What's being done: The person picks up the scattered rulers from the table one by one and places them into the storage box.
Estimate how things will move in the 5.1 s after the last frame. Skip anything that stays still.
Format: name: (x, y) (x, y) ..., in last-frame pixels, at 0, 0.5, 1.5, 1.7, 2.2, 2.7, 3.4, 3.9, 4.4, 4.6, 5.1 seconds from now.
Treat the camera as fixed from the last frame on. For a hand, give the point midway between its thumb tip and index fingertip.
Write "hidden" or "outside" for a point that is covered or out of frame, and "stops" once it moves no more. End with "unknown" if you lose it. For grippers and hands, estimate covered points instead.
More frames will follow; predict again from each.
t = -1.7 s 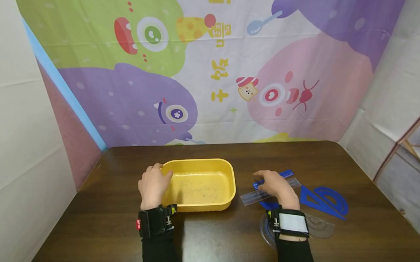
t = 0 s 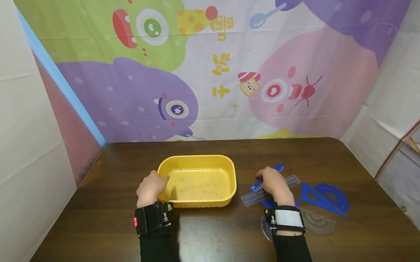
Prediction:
blue straight stencil ruler: (268, 178) (268, 180) (268, 184) (267, 184) (267, 184) (268, 185) (270, 180) (269, 172) (258, 164) (253, 163) (246, 168)
right hand: (256, 177) (256, 181) (257, 183) (256, 183) (255, 182) (256, 183) (260, 176) (260, 167) (247, 161) (243, 162) (236, 165)

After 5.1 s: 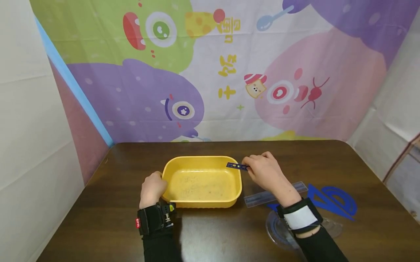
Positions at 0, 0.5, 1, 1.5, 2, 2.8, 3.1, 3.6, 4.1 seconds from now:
blue straight stencil ruler: (251, 169) (242, 170) (233, 174) (221, 176) (216, 178) (212, 190) (212, 191) (211, 194) (209, 194)
right hand: (241, 165) (231, 167) (222, 172) (210, 173) (204, 175) (204, 185) (204, 186) (206, 185) (205, 183)

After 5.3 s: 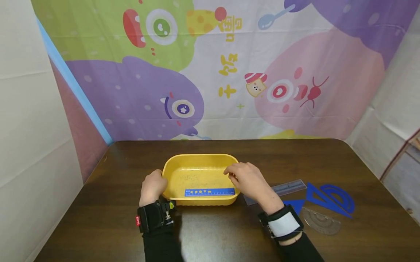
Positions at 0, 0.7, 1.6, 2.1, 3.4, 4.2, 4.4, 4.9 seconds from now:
right hand: (224, 173) (238, 172) (244, 184) (245, 191) (250, 197) (247, 194) (247, 192) (245, 188)

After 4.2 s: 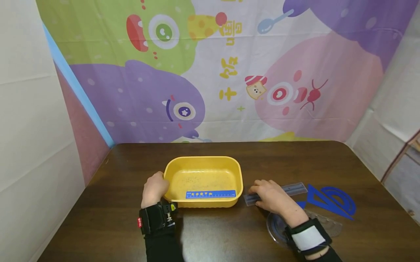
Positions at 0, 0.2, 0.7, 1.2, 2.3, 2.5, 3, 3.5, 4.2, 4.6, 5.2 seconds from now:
clear straight ruler: (276, 194) (275, 193) (275, 191) (271, 188) (273, 180) (270, 178) (261, 178) (247, 177) (231, 171) (219, 175) (211, 175)
right hand: (248, 195) (247, 193) (246, 190) (245, 185) (242, 176) (238, 175) (229, 174) (215, 177) (201, 178) (195, 180) (194, 182)

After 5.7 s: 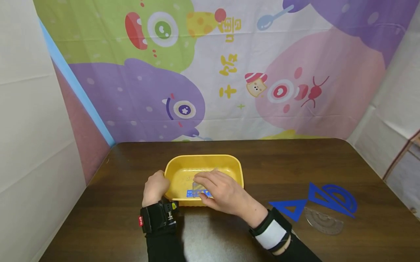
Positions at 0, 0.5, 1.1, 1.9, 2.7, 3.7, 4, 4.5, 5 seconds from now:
clear straight ruler: (213, 180) (214, 183) (204, 181) (206, 181) (204, 182) stops
right hand: (196, 184) (195, 182) (202, 179) (214, 181) (219, 181) stops

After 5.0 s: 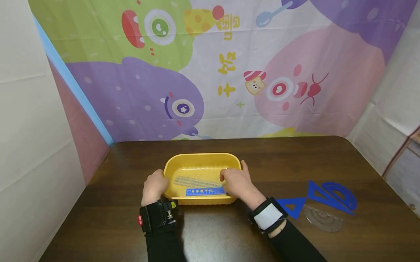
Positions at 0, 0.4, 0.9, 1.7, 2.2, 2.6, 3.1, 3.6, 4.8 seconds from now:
right hand: (222, 181) (232, 171) (252, 172) (271, 181) (276, 191) (276, 196) (276, 200) (280, 200) (280, 198)

